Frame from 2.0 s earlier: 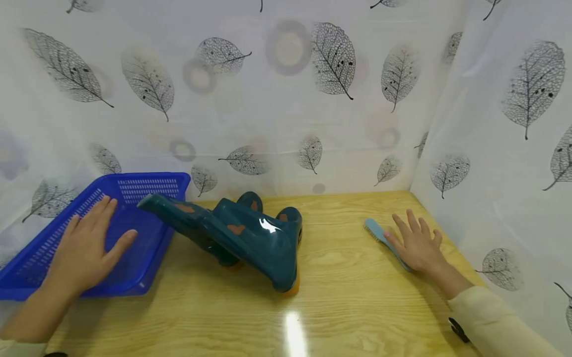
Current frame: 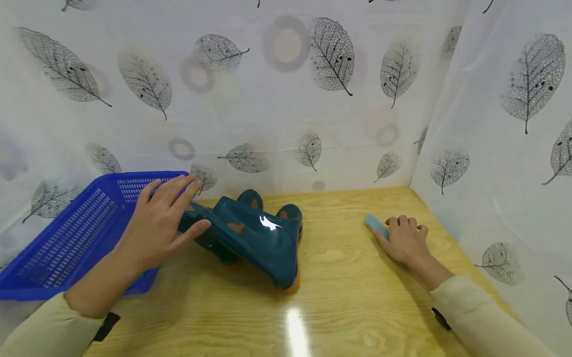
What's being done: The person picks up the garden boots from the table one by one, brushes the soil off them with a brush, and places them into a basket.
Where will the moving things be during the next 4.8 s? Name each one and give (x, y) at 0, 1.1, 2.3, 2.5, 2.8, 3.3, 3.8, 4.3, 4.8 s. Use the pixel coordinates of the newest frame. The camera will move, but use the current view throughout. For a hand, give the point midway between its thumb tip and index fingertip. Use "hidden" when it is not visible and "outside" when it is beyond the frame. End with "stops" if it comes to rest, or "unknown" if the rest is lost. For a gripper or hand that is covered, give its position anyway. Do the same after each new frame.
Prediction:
dark teal rubber boot with orange sole: (266, 239) (266, 239) (266, 239) (266, 239) (266, 239) (269, 241) (270, 242) (283, 244) (311, 262)
light blue scrub brush: (385, 236) (384, 235) (375, 233) (373, 233) (371, 232) (365, 234) (363, 233) (365, 234) (377, 238)
left hand: (205, 203) (249, 213) (287, 223) (293, 224) (299, 227) (299, 228) (298, 228) (320, 243) (335, 266)
right hand: (382, 227) (381, 235) (371, 231) (370, 231) (366, 232) (360, 232) (359, 232) (362, 233) (374, 238)

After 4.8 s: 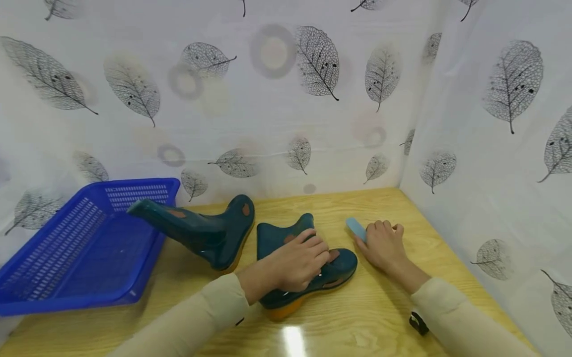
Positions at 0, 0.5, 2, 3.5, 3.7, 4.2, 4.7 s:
light blue scrub brush: (366, 238) (367, 240) (370, 271) (357, 281) (353, 282) (336, 287) (355, 282)
right hand: (363, 239) (365, 242) (364, 274) (353, 284) (350, 286) (333, 290) (353, 284)

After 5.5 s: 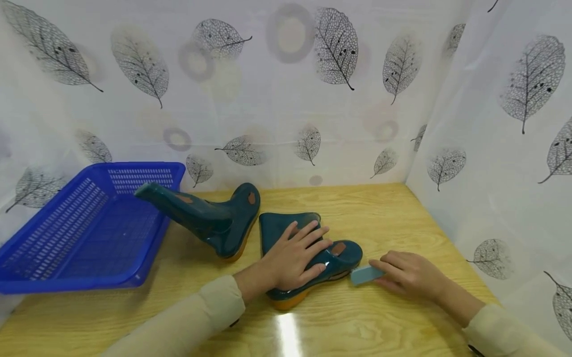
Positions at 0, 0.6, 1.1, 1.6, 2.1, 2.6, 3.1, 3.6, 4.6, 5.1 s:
dark teal rubber boot with orange sole: (300, 258) (300, 258) (301, 253) (299, 250) (303, 250) (299, 245) (301, 245) (300, 246) hidden hidden
light blue scrub brush: (375, 273) (362, 274) (360, 277) (357, 276) (368, 277) (367, 268) (359, 270) (348, 271) (358, 272) (342, 272)
right hand: (372, 275) (358, 277) (358, 279) (355, 277) (364, 278) (364, 270) (357, 273) (346, 274) (356, 275) (341, 274)

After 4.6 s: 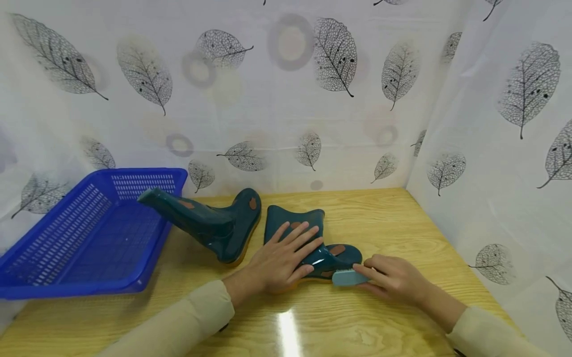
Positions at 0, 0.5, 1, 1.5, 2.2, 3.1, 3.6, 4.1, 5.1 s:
light blue scrub brush: (358, 277) (343, 276) (345, 279) (365, 279) (345, 278) (368, 278) (368, 277) (370, 271) (370, 263)
right hand: (357, 279) (342, 279) (345, 281) (364, 284) (345, 280) (365, 280) (367, 279) (367, 272) (367, 265)

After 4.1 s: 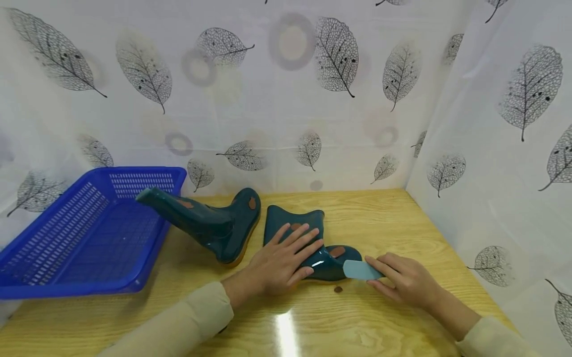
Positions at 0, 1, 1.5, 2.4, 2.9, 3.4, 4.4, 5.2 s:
light blue scrub brush: (370, 273) (370, 264) (373, 264) (376, 258) (376, 259) (372, 257) (363, 238) (327, 218)
right hand: (367, 274) (368, 266) (371, 266) (375, 260) (373, 260) (370, 258) (358, 240) (322, 221)

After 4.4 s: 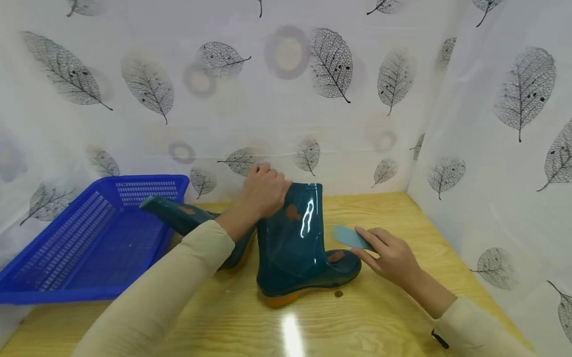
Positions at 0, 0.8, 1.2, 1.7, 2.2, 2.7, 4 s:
light blue scrub brush: (359, 241) (324, 221) (312, 218) (319, 209) (319, 217) (305, 212) (308, 210)
right hand: (355, 243) (319, 225) (308, 222) (315, 213) (316, 221) (303, 214) (305, 213)

